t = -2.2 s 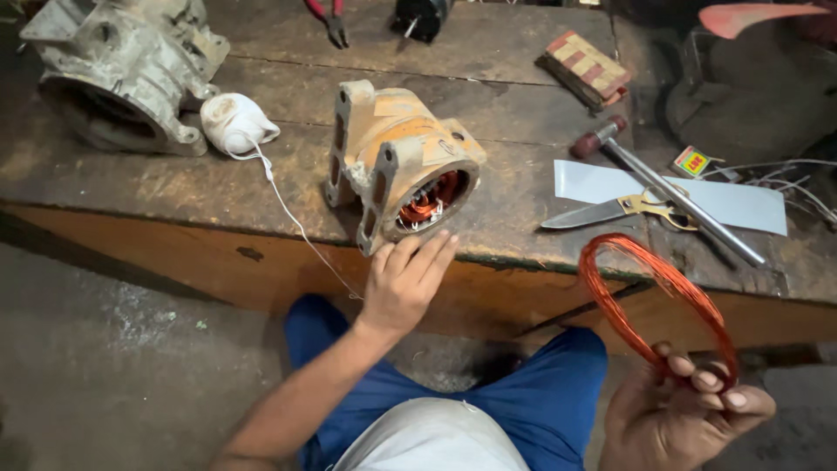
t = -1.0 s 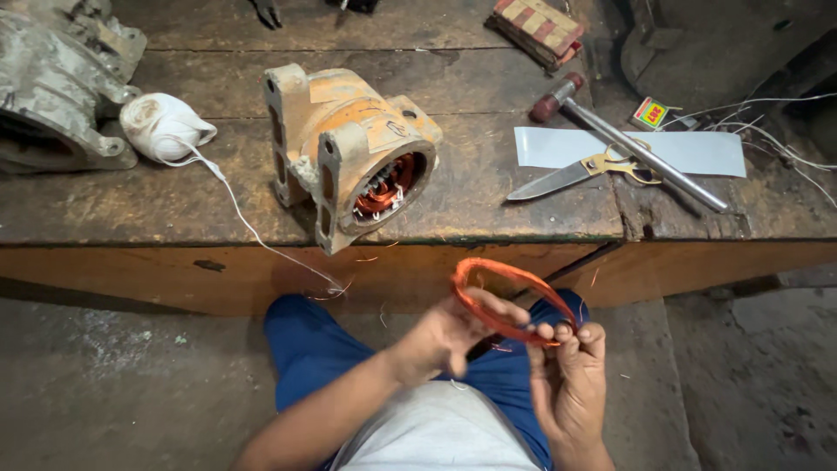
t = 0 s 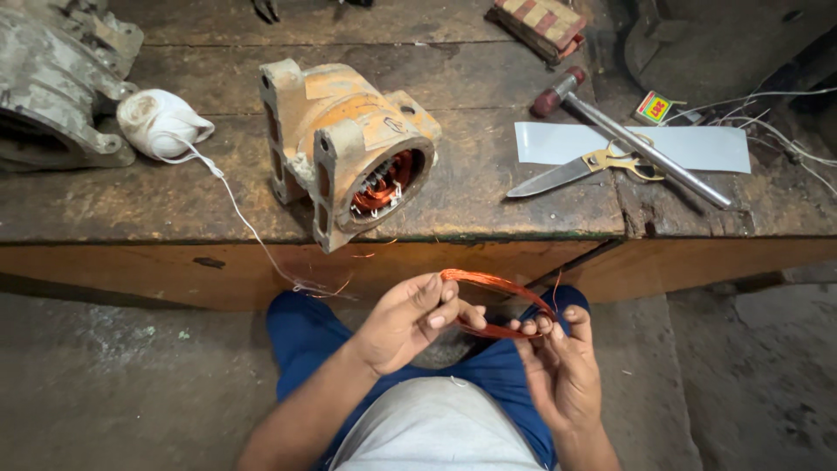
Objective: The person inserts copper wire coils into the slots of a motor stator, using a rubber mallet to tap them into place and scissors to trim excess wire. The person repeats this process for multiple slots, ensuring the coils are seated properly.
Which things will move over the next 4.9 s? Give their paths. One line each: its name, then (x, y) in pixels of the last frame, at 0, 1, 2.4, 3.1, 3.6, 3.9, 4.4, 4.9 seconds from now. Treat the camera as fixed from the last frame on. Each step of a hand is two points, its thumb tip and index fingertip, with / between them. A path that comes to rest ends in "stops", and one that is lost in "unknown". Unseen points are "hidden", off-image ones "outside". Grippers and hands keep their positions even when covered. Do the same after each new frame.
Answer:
copper wire coil: (500, 304) (440, 273) (431, 274) (432, 262) (423, 271) (428, 259) (437, 250) (435, 242)
left hand: (433, 279)/(447, 305) (429, 292)/(450, 294) (415, 276)/(430, 287) (426, 276)/(439, 273) (435, 283)/(460, 252) (430, 269)/(463, 237) (425, 266)/(457, 273) (421, 256)/(459, 256)
right hand: (556, 329)/(567, 315) (451, 312)/(472, 274) (439, 350)/(453, 269) (427, 307)/(441, 284) (429, 322)/(427, 294) (430, 299)/(439, 286) (437, 298)/(433, 265) (438, 277)/(434, 255)

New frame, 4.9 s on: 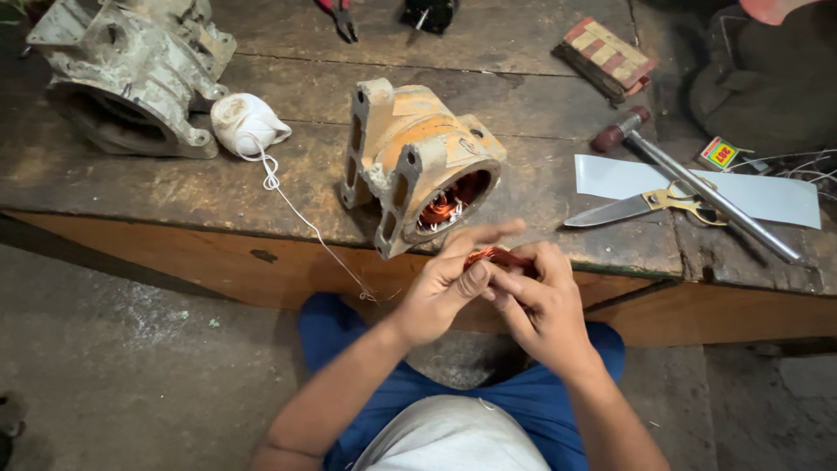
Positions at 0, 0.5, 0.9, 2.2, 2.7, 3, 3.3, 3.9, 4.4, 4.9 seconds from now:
copper wire coil: (494, 259) (487, 196) hidden (529, 225) (473, 174) (473, 176) (473, 179) (472, 183) (478, 184) (475, 177)
orange motor stator housing: (421, 164) (421, 164) (418, 157) (437, 178) (434, 169) (427, 160) (428, 156) (427, 163) (427, 169) (416, 171)
left hand: (485, 271)/(517, 275) (328, 135)/(332, 160) (417, 141)/(457, 107) (416, 171)/(434, 161) (425, 157)/(453, 132) (425, 164)/(471, 110) (436, 140)/(478, 92) (412, 164)/(452, 108) (414, 163)/(446, 115) (405, 169)/(437, 125)
right hand: (491, 293)/(489, 272) (465, 220)/(491, 231) (449, 207)/(470, 213) (458, 233)/(472, 221) (471, 220)/(469, 191) (461, 221)/(457, 191) (465, 225)/(459, 183) (453, 205)/(462, 194) (454, 210)/(463, 199) (447, 202)/(461, 196)

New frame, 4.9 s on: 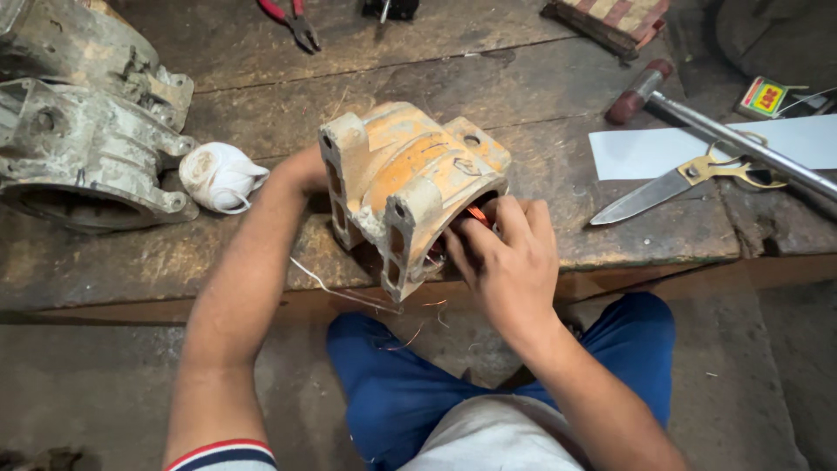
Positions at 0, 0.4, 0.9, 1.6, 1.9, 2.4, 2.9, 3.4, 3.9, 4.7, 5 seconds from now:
orange motor stator housing: (412, 191) (412, 190) (407, 192) (401, 195) (411, 189) (417, 188) (419, 175) (416, 201) stops
brass-handled scissors: (691, 171) (691, 171) (691, 171) (691, 171) (691, 171) (691, 171) (691, 171) (680, 185) (703, 247) (641, 307) (633, 329)
long white insulation paper strip: (717, 149) (717, 149) (717, 149) (717, 149) (717, 149) (717, 149) (717, 149) (717, 149) (745, 171) (731, 190) (723, 198)
left hand: (400, 193)/(425, 136) (404, 171)/(422, 127) (387, 161)/(401, 123) (377, 163)/(392, 139) (384, 174)/(402, 138) (390, 151)/(405, 124) (390, 143)/(404, 118) (570, 311)/(582, 278) (624, 216)/(610, 181) (611, 278)/(607, 220) (596, 251)/(603, 239)
right hand: (452, 234)/(466, 226) (450, 240)/(471, 225) (480, 255)/(469, 226) (462, 240)/(472, 227) (462, 254)/(449, 225) (489, 268)/(461, 232) (495, 248)/(463, 219) (703, 195)/(698, 163) (754, 289)/(744, 258) (642, 362)/(646, 352) (621, 382)/(623, 379)

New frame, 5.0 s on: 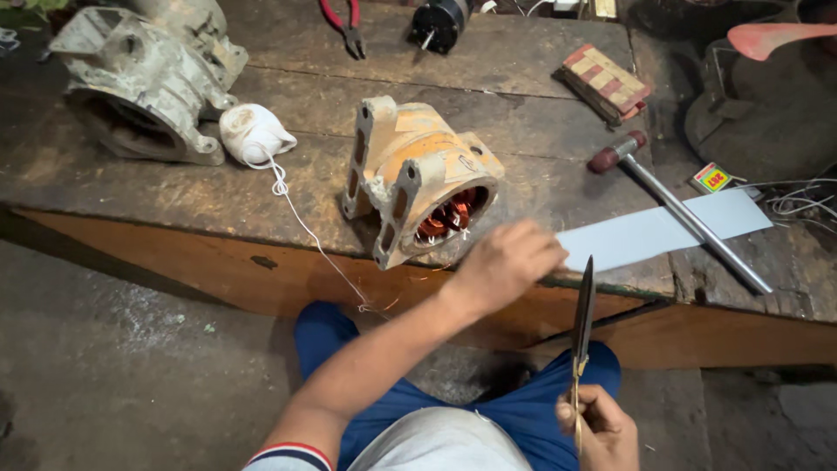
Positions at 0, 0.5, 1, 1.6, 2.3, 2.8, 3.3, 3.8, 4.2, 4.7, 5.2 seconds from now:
brass-handled scissors: (579, 356) (556, 342) (567, 315) (568, 288) (579, 212) stops
long white insulation paper strip: (660, 230) (672, 224) (663, 221) (667, 223) (677, 215) stops
small white insulation paper piece: hidden hidden hidden (568, 208) (530, 309) (487, 320) (466, 295) hidden hidden hidden hidden
left hand: (559, 262)/(566, 252) (565, 218)/(563, 193) (566, 210)/(567, 182) (565, 214)/(565, 182) (513, 317)/(512, 297) (472, 312)/(478, 305) (436, 309)/(422, 288) (384, 160)/(402, 135) (397, 146)/(407, 125) (400, 136)/(407, 131) (396, 142)/(402, 135)
right hand: (560, 402)/(563, 401) (549, 390)/(543, 394) (556, 357)/(544, 361) (551, 328)/(557, 344) (584, 280)/(582, 251) (495, 334)/(502, 318) (481, 315)/(491, 304) (449, 220)/(457, 216) (450, 220)/(458, 216) (458, 237)/(456, 212) (459, 238)/(451, 210)

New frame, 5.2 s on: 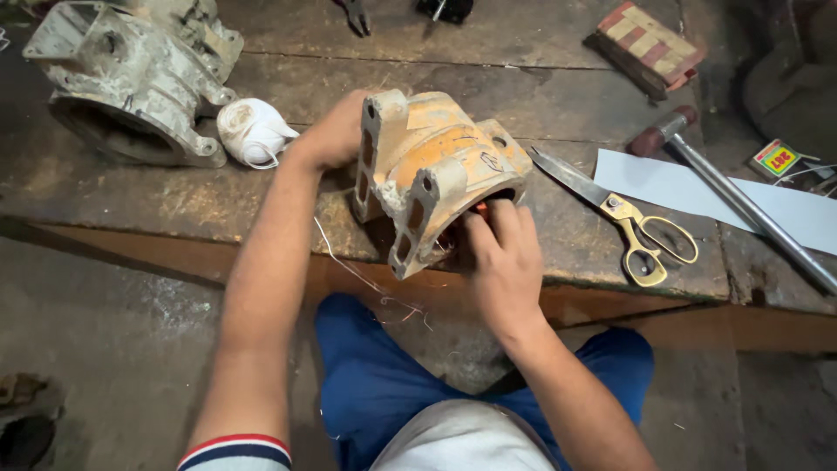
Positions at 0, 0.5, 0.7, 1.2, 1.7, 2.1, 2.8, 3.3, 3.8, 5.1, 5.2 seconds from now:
copper wire coil: (481, 207) (483, 210) (505, 209) (505, 209) (505, 209) (505, 209) hidden hidden hidden hidden hidden
orange motor stator housing: (439, 175) (437, 165) (434, 164) (438, 156) (480, 129) (464, 119) (468, 120) (456, 116) stops
brass-handled scissors: (615, 207) (615, 207) (615, 207) (576, 191) (600, 175) (718, 215) stops
left hand: (399, 126)/(406, 117) (396, 129)/(407, 107) (363, 129)/(365, 87) (443, 260)/(420, 147) (494, 203)/(502, 88) (359, 65)/(368, 34) (419, 115)/(429, 67) (437, 76)/(449, 78) (438, 79)/(452, 67) (417, 88)/(415, 81) (426, 89)/(426, 83)
right hand: (477, 238)/(466, 208) (478, 240)/(460, 207) (485, 252)/(467, 227) (571, 198)/(583, 182) (597, 188)/(604, 171) (587, 195)/(593, 175) (538, 179)/(539, 159) (530, 190)/(528, 164) (551, 184)/(517, 166) (515, 176)/(530, 161) (521, 172)/(532, 156)

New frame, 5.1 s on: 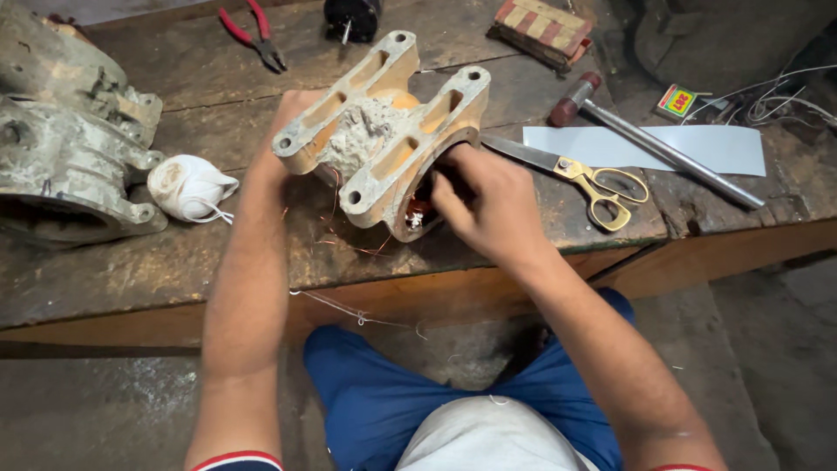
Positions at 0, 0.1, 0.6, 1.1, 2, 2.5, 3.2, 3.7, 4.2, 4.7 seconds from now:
left hand: (342, 119)/(340, 113) (350, 118)/(350, 113) (356, 113)/(361, 113) (357, 109)/(363, 110) (360, 106)/(369, 106) stops
right hand: (438, 182)/(449, 165) (441, 177)/(448, 161) (445, 181)/(453, 163) (448, 178)/(452, 158) (439, 173)/(447, 170) (438, 176)/(440, 167) (413, 162)/(450, 127) (439, 170)/(449, 167) (435, 169)/(449, 162) (420, 166)/(451, 151)

